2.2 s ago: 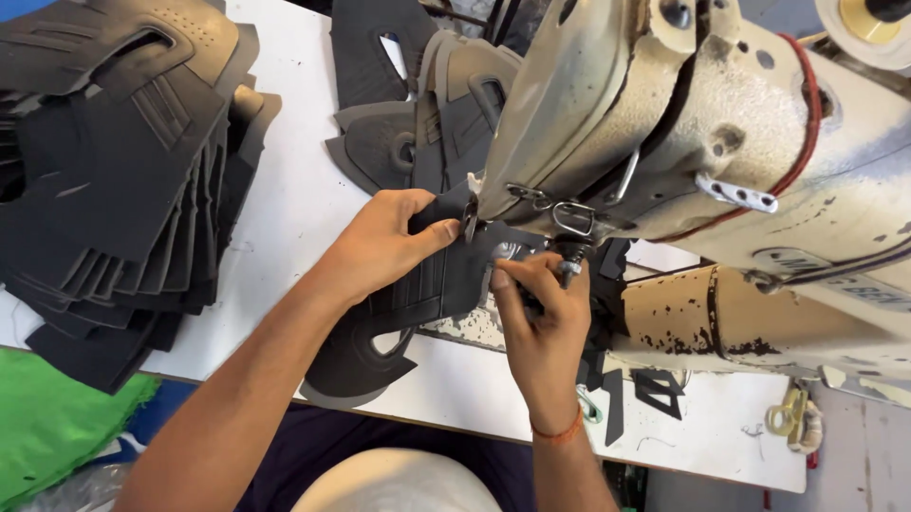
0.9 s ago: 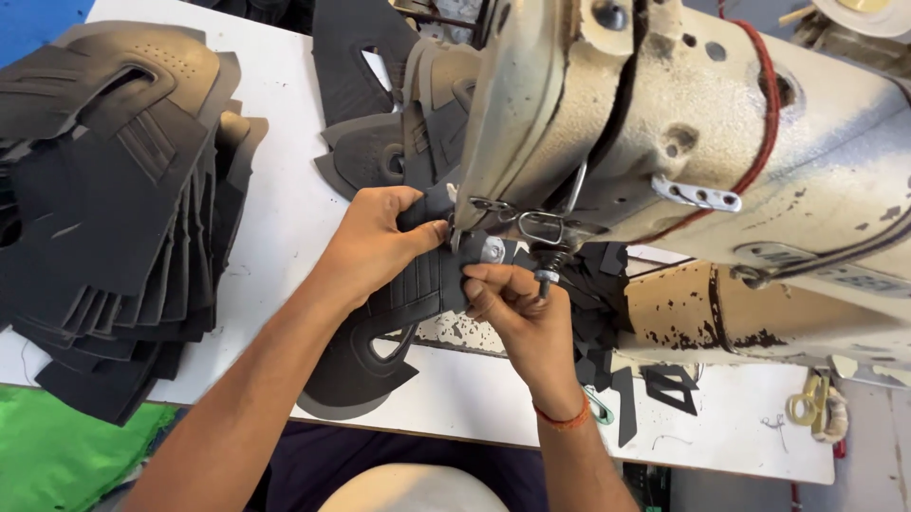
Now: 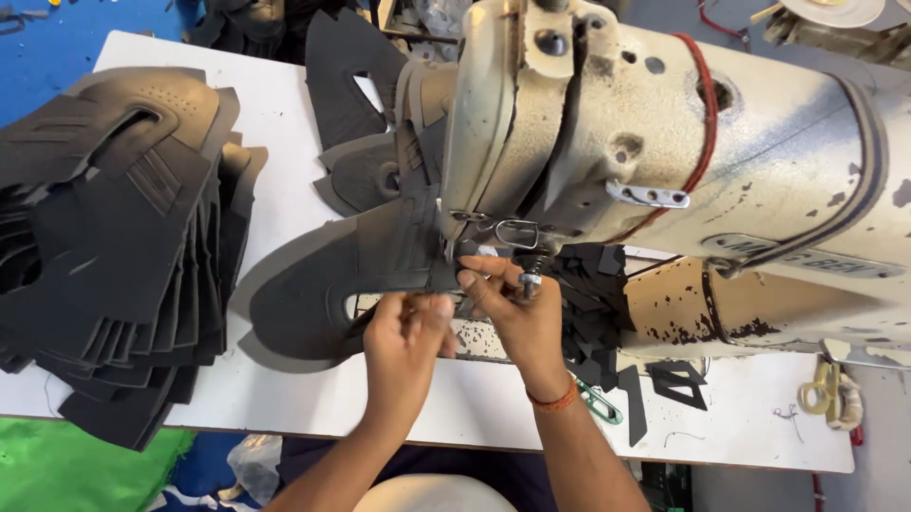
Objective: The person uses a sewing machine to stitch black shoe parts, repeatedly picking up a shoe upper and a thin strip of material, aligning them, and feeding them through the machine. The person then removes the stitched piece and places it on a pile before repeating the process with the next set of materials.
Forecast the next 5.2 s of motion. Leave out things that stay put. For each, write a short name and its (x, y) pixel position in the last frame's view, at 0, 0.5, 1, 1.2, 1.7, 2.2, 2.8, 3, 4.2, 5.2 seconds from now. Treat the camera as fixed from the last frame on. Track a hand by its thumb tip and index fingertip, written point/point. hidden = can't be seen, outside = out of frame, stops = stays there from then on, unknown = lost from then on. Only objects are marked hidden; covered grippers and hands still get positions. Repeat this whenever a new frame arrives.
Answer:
black shoe upper: (384, 256) (397, 207) (391, 175) (384, 175) (390, 171) (377, 185) (417, 200) (373, 190) stops
black shoe upper: (121, 178) (121, 178) (121, 178) (121, 178) (121, 178) (121, 178) (121, 178) (102, 196) (405, 371) (461, 372)
thin black material strip: hidden hidden hidden hidden hidden hidden hidden hidden (560, 314) (645, 433)
left hand: (449, 306)/(445, 293) (440, 240)/(449, 256) (436, 214)/(451, 225) (434, 216)/(440, 223) (446, 213)/(449, 227) (426, 245)/(424, 262) (376, 244)/(377, 236) (228, 205)/(179, 174) (373, 452)/(363, 425) (425, 449)/(420, 423)
right hand: (464, 280)/(464, 263) (470, 286)/(474, 266) (477, 298)/(463, 260) (490, 298)/(464, 262) (794, 348)/(831, 354) (787, 370)/(800, 378) (468, 415)/(470, 403) (467, 412)/(470, 402) (558, 320)/(568, 305) (610, 403)/(621, 401)

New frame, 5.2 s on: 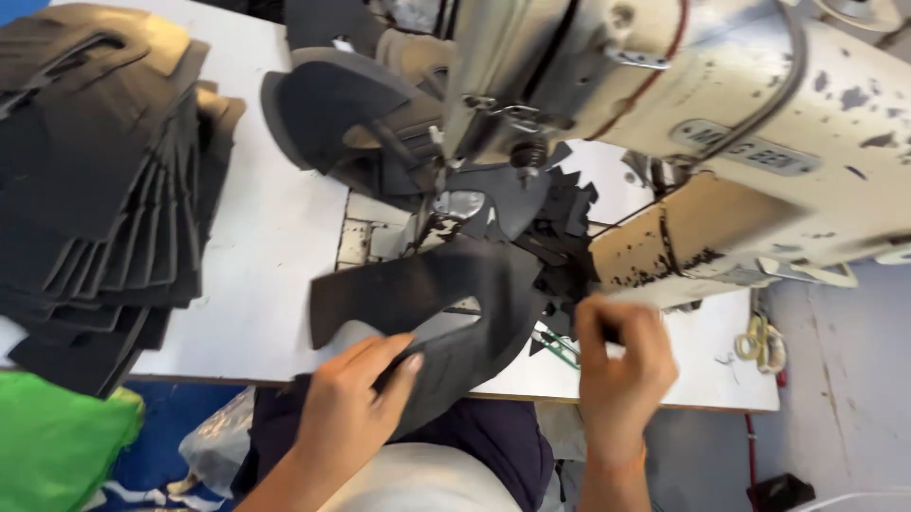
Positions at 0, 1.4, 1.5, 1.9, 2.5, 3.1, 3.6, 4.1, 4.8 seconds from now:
black shoe upper: (441, 313) (493, 349) (490, 348) (493, 347) (490, 369) (505, 363) (499, 365) (469, 270) (425, 264)
thin black material strip: (609, 334) (489, 350) (489, 353) (489, 350) (486, 352) (493, 343) (493, 348) (452, 207) hidden
left hand: (416, 363)/(410, 342) (474, 383)/(478, 355) (475, 381)/(479, 356) (474, 369)/(477, 356) (470, 370)/(477, 371) (486, 367)/(488, 362) (491, 372)/(488, 366) (447, 235)/(443, 234) (424, 189)/(422, 195)
right hand: (579, 315)/(588, 308) (503, 371)/(512, 355) (501, 377)/(513, 359) (502, 371)/(513, 357) (529, 379)/(521, 325) (524, 376)/(523, 334) (511, 375)/(518, 360) (465, 253)/(471, 219) (453, 215)/(443, 178)

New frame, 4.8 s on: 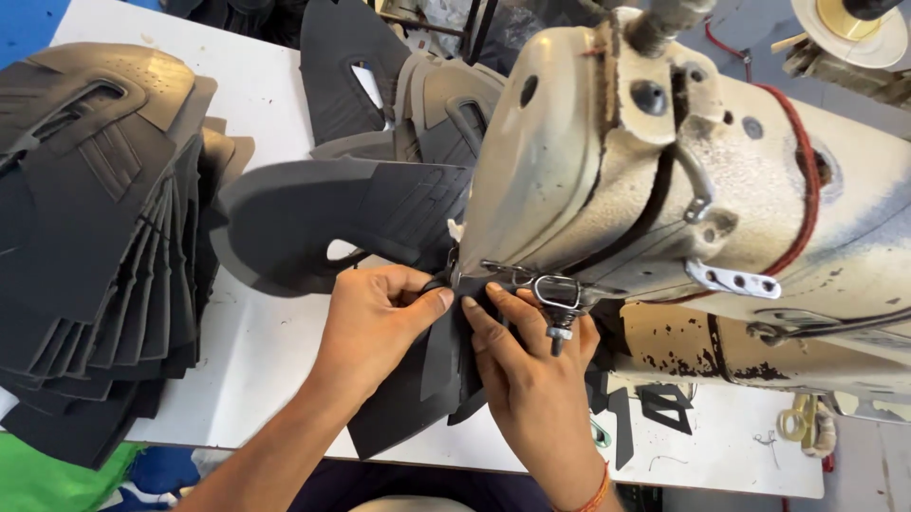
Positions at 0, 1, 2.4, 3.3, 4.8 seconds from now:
black shoe upper: (441, 363) (473, 341) (467, 321) (449, 320) (439, 278)
left hand: (446, 294)/(443, 298) (451, 305)/(448, 294) (444, 301)/(446, 292) (443, 314)/(440, 285) (444, 287)/(432, 278)
right hand: (479, 342)/(470, 300) (776, 383)/(796, 392) (452, 350)/(481, 317) (472, 343)/(485, 295) (471, 349)/(487, 302)

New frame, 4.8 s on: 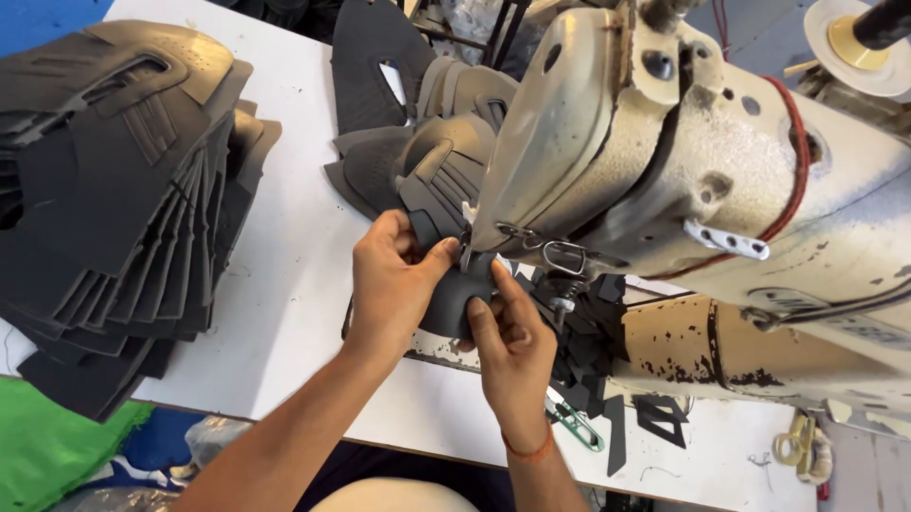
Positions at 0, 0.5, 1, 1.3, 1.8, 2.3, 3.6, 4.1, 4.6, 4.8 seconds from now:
black shoe upper: (448, 235) (459, 219) (456, 227) (440, 294) (424, 315) (419, 325) (412, 273) (370, 271) (405, 171) (404, 176)
left hand: (452, 240)/(441, 232) (461, 226)/(444, 218) (458, 221)/(425, 186) (466, 251)/(455, 239) (453, 269)/(449, 262) (451, 269)/(447, 261) (470, 213)/(468, 197) (463, 294)/(453, 297) (455, 234)/(461, 234) (453, 234)/(460, 237)
right hand: (473, 305)/(491, 264) (476, 291)/(499, 254) (476, 299)/(504, 258) (535, 270)/(544, 273) (474, 299)/(479, 271) (473, 300)/(479, 270) (479, 278)/(480, 265) (480, 292)/(484, 273) (496, 374)/(501, 323) (507, 311)/(492, 273)

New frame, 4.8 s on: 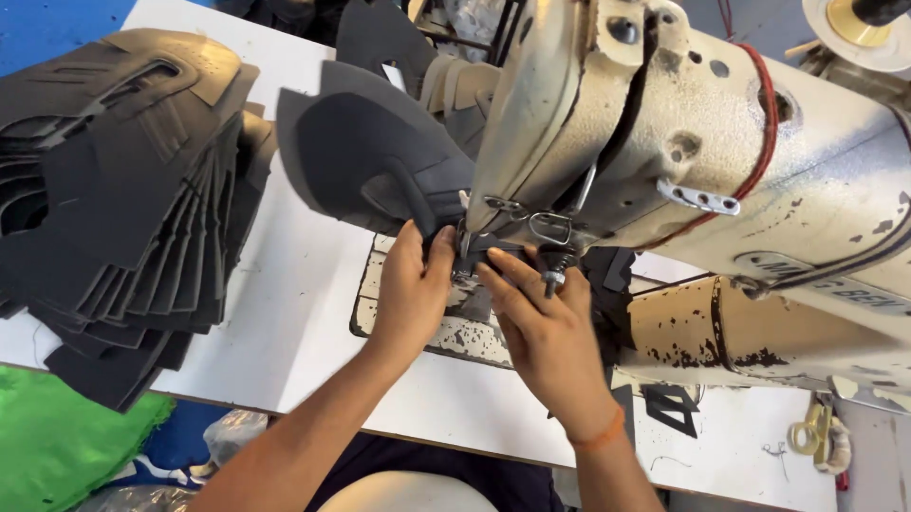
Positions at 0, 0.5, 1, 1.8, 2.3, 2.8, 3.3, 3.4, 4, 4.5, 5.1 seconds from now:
black shoe upper: (391, 171) (403, 165) (393, 170) (409, 172) (396, 194) stops
black shoe upper: (121, 135) (121, 135) (121, 135) (121, 135) (55, 145) (175, 238) (391, 341) (383, 366) (440, 395) (481, 409) (477, 467)
thin black material strip: hidden hidden hidden hidden hidden hidden hidden hidden (623, 343) (478, 458) (475, 469)
left hand: (450, 229)/(458, 232) (457, 220)/(456, 219) (455, 228)/(461, 228) (380, 184)/(374, 172) (176, 198)/(106, 136) (237, 403)/(222, 366) (326, 432)/(323, 409) (342, 441)/(342, 419) (402, 446)/(405, 417) (442, 451)/(442, 426) (449, 488)/(458, 459)
right hand: (506, 308)/(489, 269) (543, 332)/(554, 294) (736, 372)/(800, 395) (497, 350)/(510, 309) (477, 399)/(479, 392) (399, 491)/(415, 408) (538, 373)/(521, 367) (574, 324)/(583, 308) (612, 341)/(614, 330) (514, 478)/(534, 435) (498, 486)/(503, 451)

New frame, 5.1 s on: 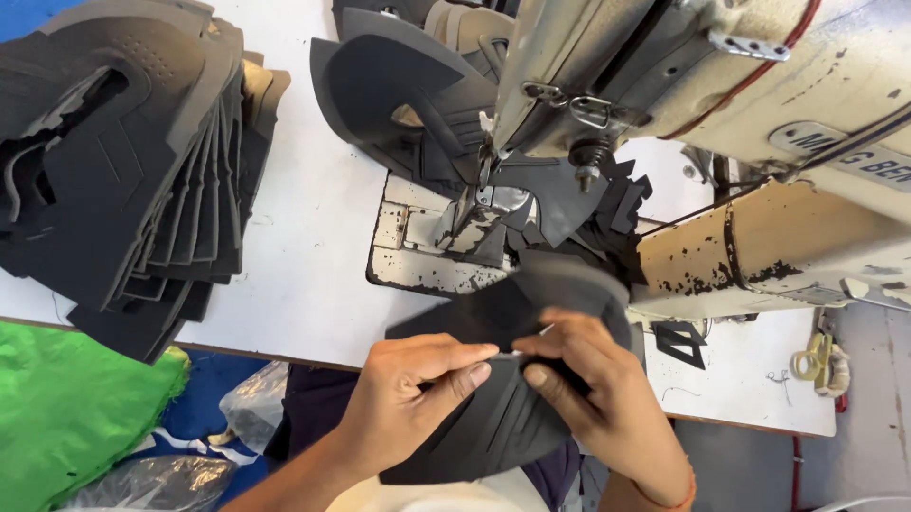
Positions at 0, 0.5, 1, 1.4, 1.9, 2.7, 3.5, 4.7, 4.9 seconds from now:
black shoe upper: (505, 363) (507, 360) (513, 370) (532, 362) (472, 243) (470, 248) (490, 233) (486, 240) (490, 230)
thin black material strip: (505, 356) (502, 356) (518, 374) (535, 373) hidden hidden hidden hidden hidden
left hand: (482, 373)/(489, 348) (490, 374)/(490, 344) (493, 403)/(502, 384) (525, 392)/(528, 382) (474, 187)/(475, 187) (478, 186)/(479, 186) (483, 186)/(480, 179) (478, 196)/(470, 188) (480, 189)/(475, 181)
right hand: (529, 369)/(531, 338) (512, 386)/(527, 361) (537, 398)/(545, 376) (548, 401)/(561, 377) (505, 205)/(505, 175) (509, 208)/(508, 175) (594, 191)/(602, 168) (479, 251)/(513, 220) (480, 246)/(515, 215)

